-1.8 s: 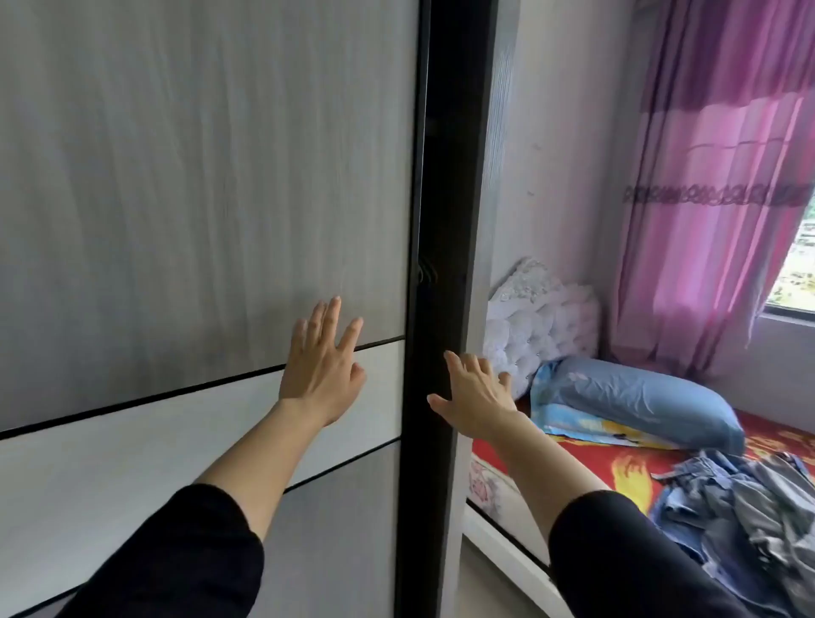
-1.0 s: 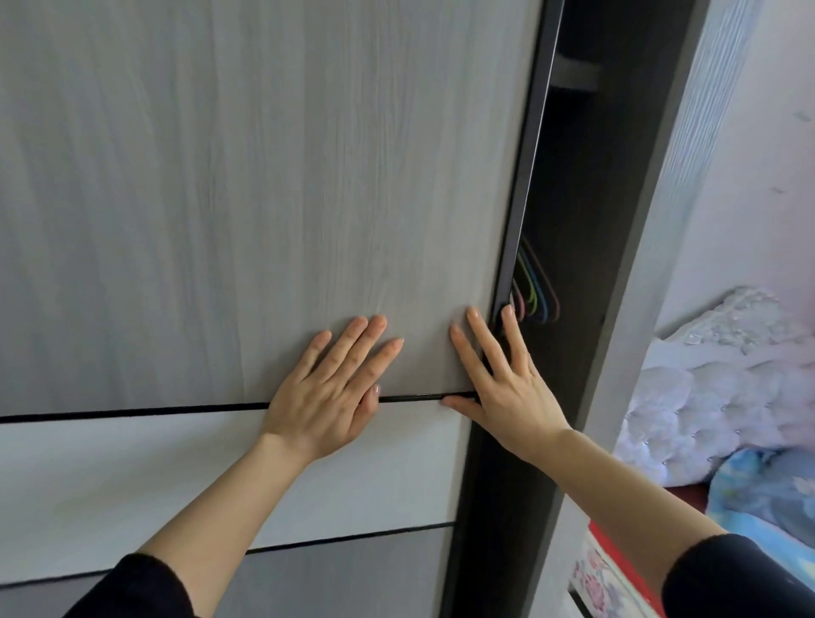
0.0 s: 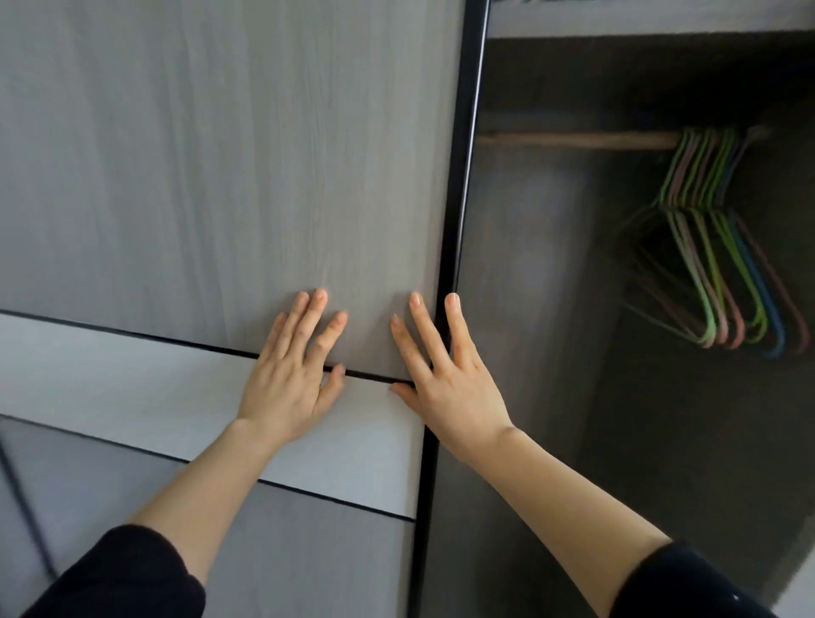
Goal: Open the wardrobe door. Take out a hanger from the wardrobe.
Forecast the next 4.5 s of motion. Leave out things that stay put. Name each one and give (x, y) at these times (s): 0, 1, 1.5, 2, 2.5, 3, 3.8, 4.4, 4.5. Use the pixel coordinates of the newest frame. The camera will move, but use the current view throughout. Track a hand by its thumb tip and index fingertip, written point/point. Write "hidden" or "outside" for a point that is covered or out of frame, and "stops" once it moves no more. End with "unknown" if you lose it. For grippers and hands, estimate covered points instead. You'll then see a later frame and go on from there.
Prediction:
grey sliding wardrobe door: (223, 293) outside outside (104, 290) hidden hidden hidden hidden hidden
green wire hanger: (672, 261) (672, 261) (672, 261) (672, 261) (672, 261) (657, 262) (614, 304) outside outside
left hand: (338, 362)/(336, 306) (133, 357)/(79, 283) (119, 354)/(66, 277) (365, 342)/(373, 286) (543, 237)/(551, 178) (524, 193)/(538, 127) (538, 190)/(539, 129) (674, 591)/(691, 574) outside
right hand: (400, 380)/(406, 316) (149, 310)/(143, 245) (131, 310)/(119, 249) (411, 332)/(426, 301) (636, 251)/(633, 228) (666, 221)/(658, 218) (605, 243)/(609, 245) outside outside

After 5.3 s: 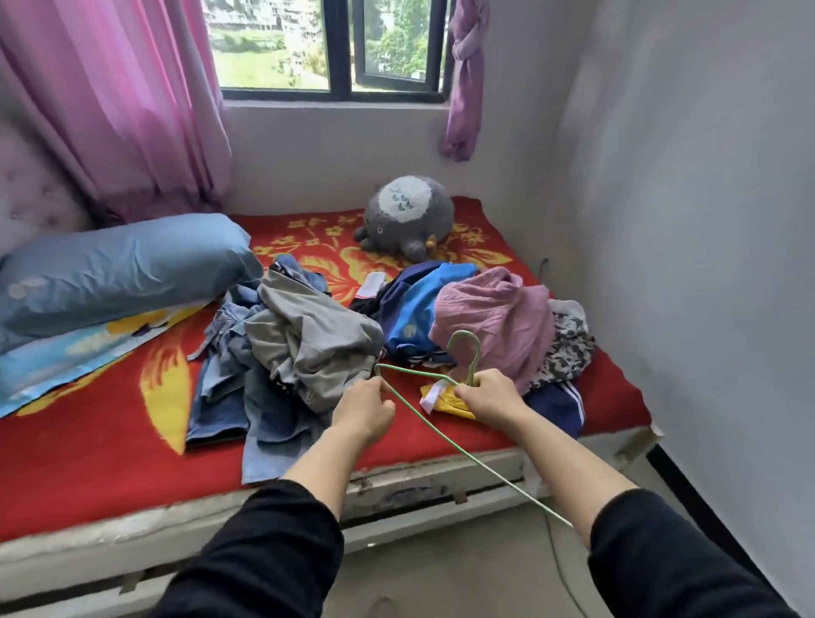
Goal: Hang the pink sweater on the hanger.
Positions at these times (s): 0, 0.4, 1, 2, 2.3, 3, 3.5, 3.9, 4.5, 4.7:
green wire hanger: (465, 410) (524, 326) (527, 297) (554, 239) (556, 189) (512, 82) (505, 125) (525, 138) (515, 88) (495, 126)
pink knitted sweater: (494, 321) (494, 321) (494, 321) (512, 291) (511, 239) (469, 208) (481, 246) (472, 266) (470, 280) (472, 278)
left hand: (390, 399)/(388, 393) (454, 324)/(450, 320) (451, 323)/(431, 319) (523, 203)/(526, 201) (535, 121)/(544, 117) (429, 82)/(414, 82) (474, 158)/(462, 166) (464, 157)/(459, 169) (457, 172)/(455, 187) (454, 171)/(454, 185)
right hand: (456, 389)/(470, 405) (525, 311)/(535, 320) (527, 297)/(532, 302) (518, 234)/(531, 227) (516, 171)/(533, 173) (529, 97)/(513, 103) (525, 140)/(518, 141) (542, 119)/(529, 131) (541, 66)/(527, 72) (517, 100)/(503, 115)

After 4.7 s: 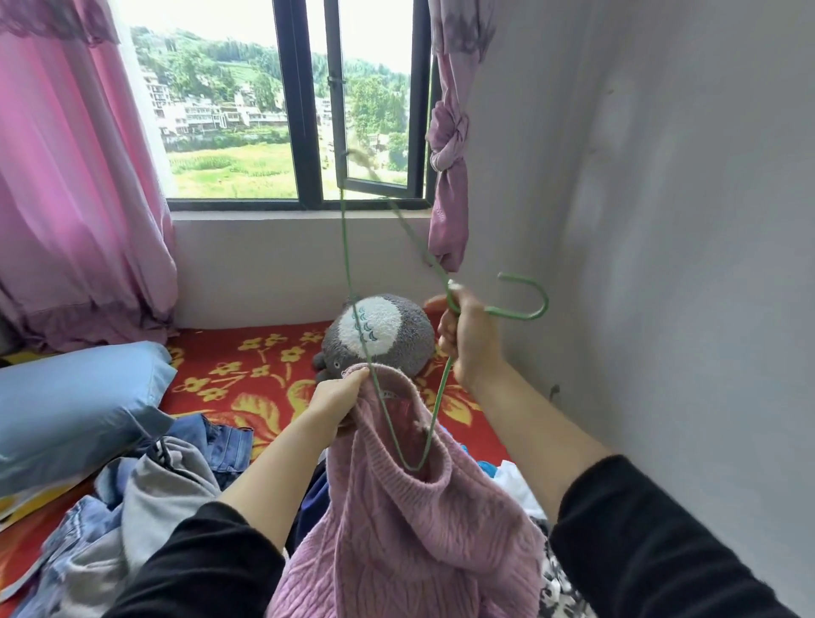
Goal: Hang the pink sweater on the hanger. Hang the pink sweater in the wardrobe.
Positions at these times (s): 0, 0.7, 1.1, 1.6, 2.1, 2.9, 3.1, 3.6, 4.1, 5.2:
green wire hanger: (418, 319) (435, 332) (437, 361) (431, 371) (423, 363) (447, 426) (461, 435) (455, 363) (367, 337) hidden
pink knitted sweater: (407, 529) (404, 490) (407, 509) (409, 518) (409, 521) (411, 539) (419, 542) (421, 511) (365, 545) hidden
left hand: (367, 370)/(367, 392) (354, 334)/(361, 334) (346, 361)/(352, 358) (323, 352)/(347, 377) (348, 382)/(349, 374) (329, 392)/(333, 399) (331, 413)/(341, 400) (349, 391)/(348, 380) (219, 422)/(220, 431) unknown
right hand: (452, 282)/(427, 307) (474, 347)/(473, 383) (488, 378)/(491, 406) (481, 390)/(483, 418) (460, 381)/(462, 412) (489, 433)/(494, 457) (494, 432)/(504, 455) (451, 360)/(464, 372) (385, 345)/(405, 350) unknown

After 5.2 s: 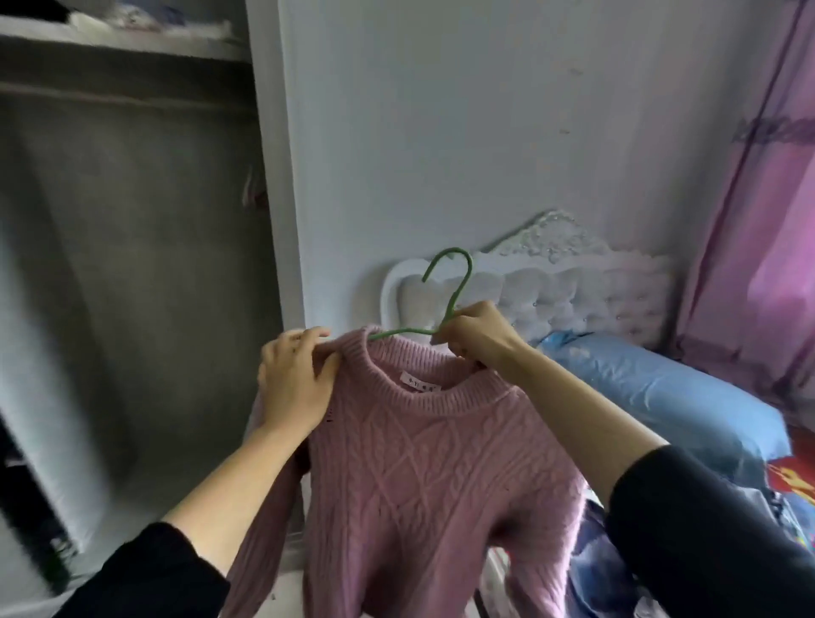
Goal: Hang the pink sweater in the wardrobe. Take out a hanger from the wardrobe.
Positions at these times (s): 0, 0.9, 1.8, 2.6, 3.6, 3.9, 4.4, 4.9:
green wire hanger: (439, 329) (142, 256) (20, 125) outside outside hidden hidden hidden
pink knitted sweater: (420, 484) (189, 357) (47, 211) outside (44, 181) stops
left hand: (335, 356)/(328, 342) (152, 323)/(150, 334) outside outside (89, 114)/(81, 82) (153, 120)/(150, 91) (162, 123)/(160, 95) (162, 122)/(160, 94)
right hand: (436, 339)/(443, 349) (148, 266)/(171, 282) (36, 136)/(50, 142) outside (130, 150)/(135, 151) (204, 144)/(211, 144) (248, 151)/(255, 145) (227, 123)/(235, 129)

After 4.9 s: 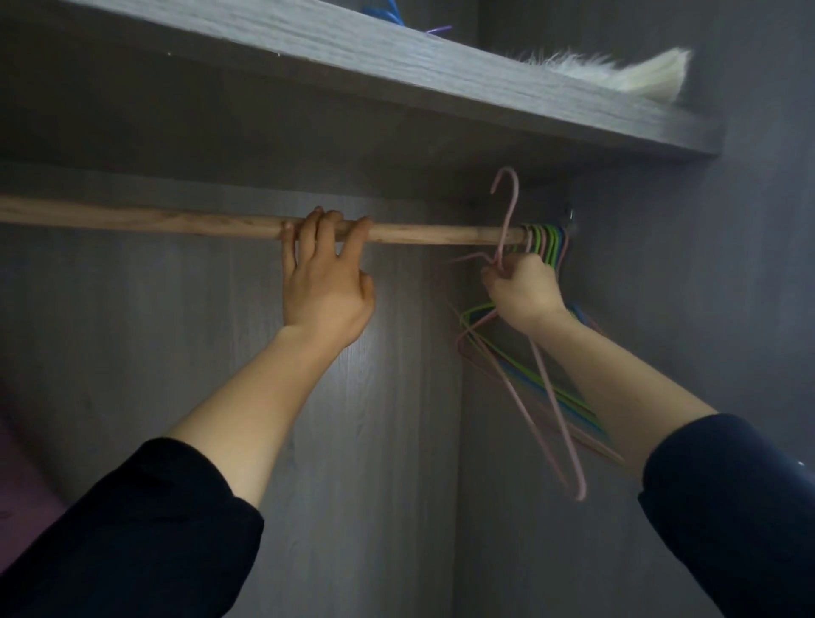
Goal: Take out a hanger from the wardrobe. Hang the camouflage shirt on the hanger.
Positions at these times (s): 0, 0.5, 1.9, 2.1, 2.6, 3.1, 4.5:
pink wire hanger: (516, 338) (532, 530) hidden hidden hidden hidden hidden
left hand: (356, 273)/(361, 216) (418, 446)/(425, 384) unknown
right hand: (487, 269)/(488, 278) (507, 447)/(517, 484) unknown

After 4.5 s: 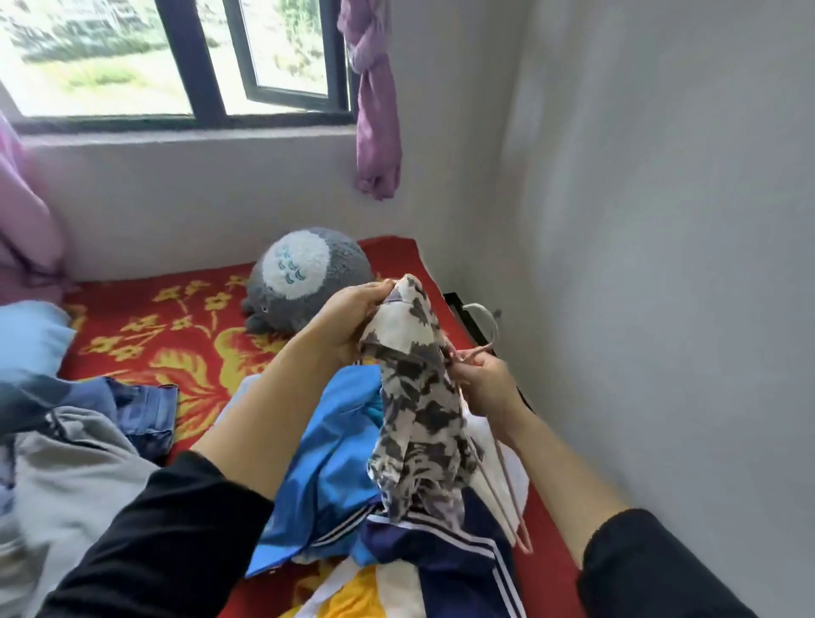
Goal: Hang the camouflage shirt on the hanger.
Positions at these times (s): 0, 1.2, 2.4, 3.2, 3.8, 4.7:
pink wire hanger: (484, 420) (311, 282) (364, 384) (343, 385) (356, 408) (317, 394)
camouflage shirt: (418, 401) (235, 413) (268, 462) (273, 469) (285, 469) (321, 433)
left hand: (396, 286)/(409, 295) (119, 317)/(113, 340) (227, 297)/(230, 327) (245, 348)/(240, 356) (266, 351)/(277, 349) (215, 349)/(231, 337)
right hand: (444, 371)/(447, 371) (270, 236)/(280, 251) (371, 340)/(386, 359) (341, 342)/(358, 358) (289, 410)/(299, 401) (416, 347)/(417, 351)

